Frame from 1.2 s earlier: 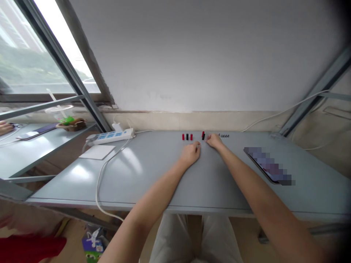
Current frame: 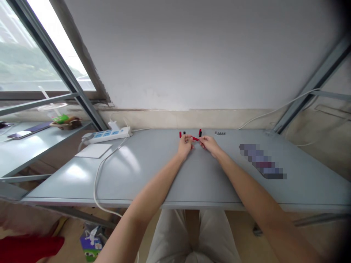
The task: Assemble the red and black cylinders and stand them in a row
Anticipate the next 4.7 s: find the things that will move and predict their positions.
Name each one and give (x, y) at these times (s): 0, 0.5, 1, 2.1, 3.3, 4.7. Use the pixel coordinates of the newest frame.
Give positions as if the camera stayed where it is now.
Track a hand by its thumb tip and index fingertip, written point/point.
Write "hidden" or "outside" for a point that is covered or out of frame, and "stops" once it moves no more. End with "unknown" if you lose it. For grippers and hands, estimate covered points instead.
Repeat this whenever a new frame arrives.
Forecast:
black cylinder: (184, 133) (184, 133) (184, 133) (184, 133) (189, 138) (192, 140)
left hand: (192, 138)/(192, 137) (192, 138)/(192, 139) (194, 139)/(192, 140) (199, 139)/(198, 138) (187, 137)/(188, 135) (189, 137)/(189, 139)
right hand: (199, 138)/(199, 142) (198, 140)/(197, 139) (206, 144)/(205, 142) (204, 140)/(204, 139) (202, 139)/(202, 141) (196, 143)/(197, 143)

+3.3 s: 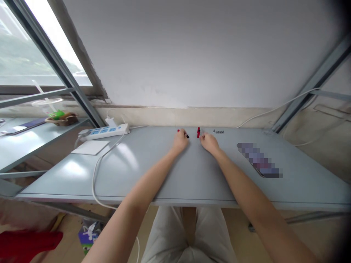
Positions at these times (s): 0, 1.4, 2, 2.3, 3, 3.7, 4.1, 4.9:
red cylinder: (178, 131) (178, 131) (178, 131) (178, 131) (178, 131) (178, 131) (182, 133) (190, 137)
black cylinder: (187, 136) (190, 138) (188, 136) (193, 140) (198, 137) stops
left hand: (185, 135)/(187, 133) (187, 135)/(188, 137) (190, 137)/(189, 137) (194, 142)/(194, 141) (198, 140)/(197, 140) (196, 138)/(194, 135) (181, 134)/(182, 126) (187, 136)/(190, 135)
right hand: (200, 137)/(200, 139) (195, 141)/(195, 141) (201, 143)/(200, 141) (204, 141)/(205, 140) (203, 140)/(204, 141) (202, 140)/(203, 140) (204, 142)/(206, 142) (196, 135)/(195, 143)

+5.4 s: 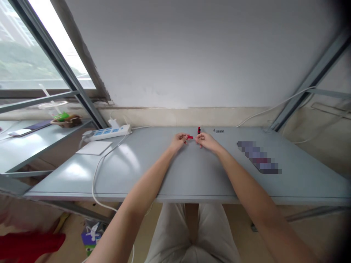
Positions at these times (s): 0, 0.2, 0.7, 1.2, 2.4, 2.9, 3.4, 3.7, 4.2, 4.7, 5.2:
red cylinder: (190, 137) (191, 137) (192, 141) (198, 138) (193, 138) (195, 139) (191, 140) (190, 138) (176, 132) stops
left hand: (188, 136)/(191, 136) (190, 137)/(191, 136) (194, 141)/(194, 140) (200, 140)/(198, 140) (191, 138)/(190, 138) (193, 139)/(192, 140) (194, 141)/(194, 141) (194, 140)/(194, 141) (177, 134)/(177, 134) (175, 137)/(174, 138) (194, 140)/(196, 131)
right hand: (195, 139)/(195, 139) (194, 139)/(195, 139) (205, 143)/(205, 142) (204, 142)/(205, 142) (204, 142)/(204, 141) (202, 142)/(202, 140) (196, 142)/(195, 141) (193, 142)/(193, 140) (203, 137)/(201, 138) (205, 138)/(203, 139) (205, 140)/(207, 140)

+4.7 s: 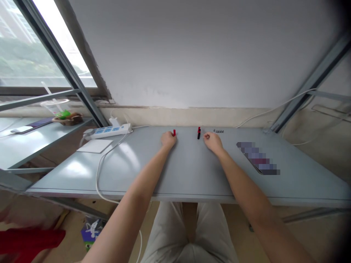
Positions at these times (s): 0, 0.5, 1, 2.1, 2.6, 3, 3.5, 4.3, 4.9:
black cylinder: (199, 137) (199, 137) (196, 136) (195, 137) (195, 137) (196, 139) (191, 136) (182, 133) (182, 132)
left hand: (175, 137)/(174, 137) (194, 140)/(196, 131) (195, 137)/(196, 136) (193, 137)/(191, 137) (192, 138)/(191, 138) (194, 139)/(193, 139) (176, 138)/(171, 135) (180, 138)/(178, 137) (194, 145)/(194, 141)
right hand: (205, 138)/(203, 139) (204, 141)/(207, 140) (203, 139)/(205, 139) (204, 140)/(204, 139) (201, 141)/(200, 137) (198, 142)/(197, 140) (190, 141)/(191, 141) (181, 137)/(182, 137) (202, 142)/(201, 141)

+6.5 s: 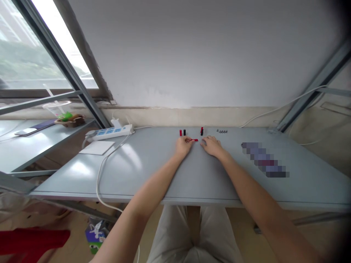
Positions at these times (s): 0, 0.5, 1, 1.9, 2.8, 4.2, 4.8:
red cylinder: (196, 140) (195, 139) (195, 136) (198, 139) (190, 133) stops
left hand: (194, 141)/(192, 142) (193, 139)/(192, 140) (193, 137)/(192, 138) (195, 138)/(194, 140) (176, 132)/(179, 132) (202, 138)/(203, 127) (198, 137)/(200, 136)
right hand: (202, 143)/(202, 140) (208, 134)/(205, 135) (208, 134)/(207, 136) (201, 138)/(201, 139) (190, 138)/(190, 137) (210, 138)/(208, 137) (204, 141)/(202, 138)

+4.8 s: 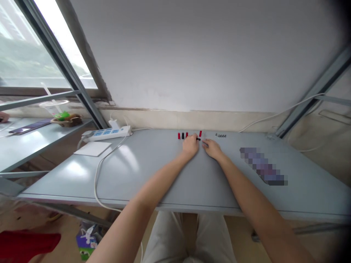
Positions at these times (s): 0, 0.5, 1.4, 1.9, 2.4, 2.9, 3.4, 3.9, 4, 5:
black cylinder: (199, 139) (197, 143) (195, 141) (195, 141) (197, 142) (198, 142) (197, 142) (196, 141) (196, 140) (191, 135)
left hand: (197, 141)/(198, 139) (194, 144)/(193, 144) (191, 142)/(191, 143) (192, 141)/(191, 143) (194, 141)/(194, 145) (195, 143)/(194, 145) (194, 142)/(193, 143) (192, 138)/(192, 139) (189, 136)/(191, 138) (191, 145)/(192, 148)
right hand: (203, 145)/(201, 142) (201, 144)/(201, 141) (207, 136)/(208, 139) (206, 137)/(207, 140) (203, 136)/(205, 139) (200, 138)/(201, 141) (199, 140)/(200, 142) (198, 146)/(197, 144) (197, 145)/(198, 143) (194, 141)/(195, 139)

